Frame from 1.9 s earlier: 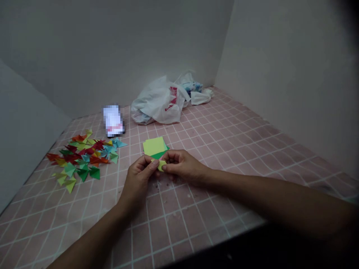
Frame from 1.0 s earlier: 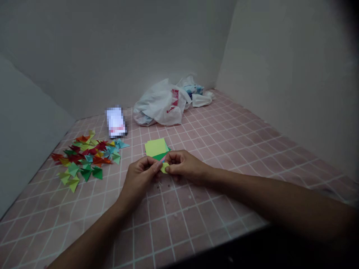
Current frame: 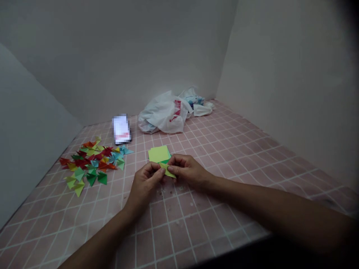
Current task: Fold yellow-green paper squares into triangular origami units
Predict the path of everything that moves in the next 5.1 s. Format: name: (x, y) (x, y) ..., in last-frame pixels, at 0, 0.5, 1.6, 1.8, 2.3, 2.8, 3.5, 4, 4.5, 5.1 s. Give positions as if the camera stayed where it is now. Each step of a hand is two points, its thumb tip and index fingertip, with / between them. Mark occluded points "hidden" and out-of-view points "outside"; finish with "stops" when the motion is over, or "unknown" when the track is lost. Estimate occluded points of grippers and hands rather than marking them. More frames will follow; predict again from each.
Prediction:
yellow-green folded origami paper: (168, 170) (167, 169) (164, 165) (164, 163) (166, 168) (166, 171) (166, 171) (163, 170) stops
left hand: (165, 169)/(162, 173) (164, 167)/(164, 169) (167, 169)/(162, 167) (166, 170)/(160, 159) (167, 173)/(166, 163) (170, 175)/(165, 166) (170, 175)/(167, 167) (169, 174)/(163, 168) (167, 172)/(163, 165) (167, 173)/(163, 164)
right hand: (166, 169)/(169, 170) (167, 165)/(170, 170) (166, 171)/(168, 170) (167, 170)/(168, 171) (168, 174)/(169, 170) (172, 176)/(170, 171) (172, 175)/(168, 170) (171, 174)/(167, 167) (167, 173)/(165, 162) (167, 170)/(167, 165)

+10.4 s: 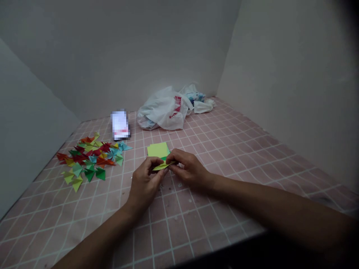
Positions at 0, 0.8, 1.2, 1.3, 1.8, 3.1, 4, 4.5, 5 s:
yellow-green folded origami paper: (162, 167) (161, 165) (161, 164) (161, 164) (162, 164) (165, 165) (166, 165) (163, 161) (159, 160)
left hand: (165, 168)/(163, 164) (165, 166)/(163, 166) (165, 166)/(162, 165) (165, 166)/(161, 166) (165, 167)/(162, 166) (162, 164)/(159, 168) (169, 167)/(166, 169) (167, 165)/(160, 168) (161, 163)/(159, 164)
right hand: (170, 165)/(168, 167) (168, 166)/(168, 167) (168, 164)/(170, 166) (168, 165)/(170, 166) (168, 165)/(170, 166) (168, 161)/(169, 162) (166, 165)/(170, 167) (164, 169)/(172, 173) (166, 168)/(175, 173)

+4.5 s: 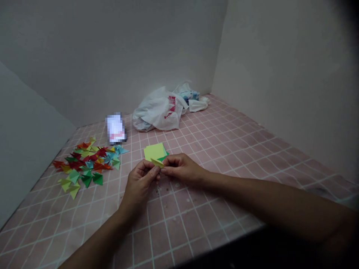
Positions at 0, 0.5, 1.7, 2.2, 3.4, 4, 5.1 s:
right hand: (159, 171)/(168, 174) (162, 170)/(171, 174) (162, 171)/(165, 166) (162, 171)/(164, 166) (162, 167)/(163, 170) stops

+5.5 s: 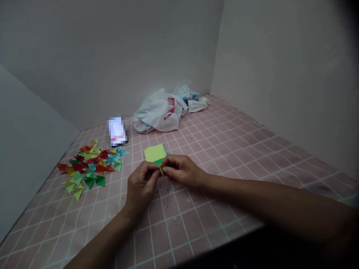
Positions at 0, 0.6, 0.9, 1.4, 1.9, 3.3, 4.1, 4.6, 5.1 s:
left hand: (158, 171)/(160, 171) (157, 169)/(157, 169) (157, 171)/(160, 172) (157, 170)/(158, 170) (157, 171)/(159, 170) (157, 172)/(166, 172) (157, 166)/(154, 165) (156, 166)/(154, 164) (159, 167)/(156, 166)
right hand: (164, 170)/(163, 173) (168, 162)/(169, 164) (164, 163)/(166, 163) (161, 165)/(164, 165) (164, 169)/(163, 173) (165, 163)/(167, 165) (169, 169)/(166, 165) (162, 164)/(165, 166) (160, 172)/(164, 170)

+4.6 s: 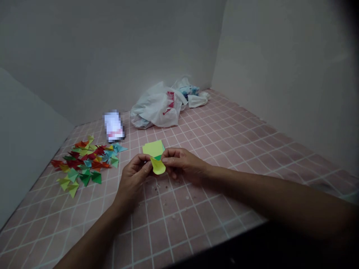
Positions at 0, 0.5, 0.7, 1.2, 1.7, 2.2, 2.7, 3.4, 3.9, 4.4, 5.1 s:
left hand: (154, 162)/(152, 161) (157, 164)/(155, 163) (157, 164)/(155, 163) (160, 166)/(156, 162) (160, 165)/(155, 161) (160, 165)/(157, 166) (161, 165)/(156, 168) (156, 165)/(155, 166) (155, 165)/(151, 166) (160, 168)/(150, 161) (165, 170)/(157, 162)
right hand: (161, 161)/(164, 163) (158, 169)/(162, 167) (159, 168)/(163, 166) (160, 166)/(164, 165) (159, 168)/(165, 168) (160, 168)/(165, 169) (160, 166)/(164, 168) (160, 169)/(162, 164) (162, 156)/(165, 159) (160, 167)/(163, 166) (160, 165)/(163, 165)

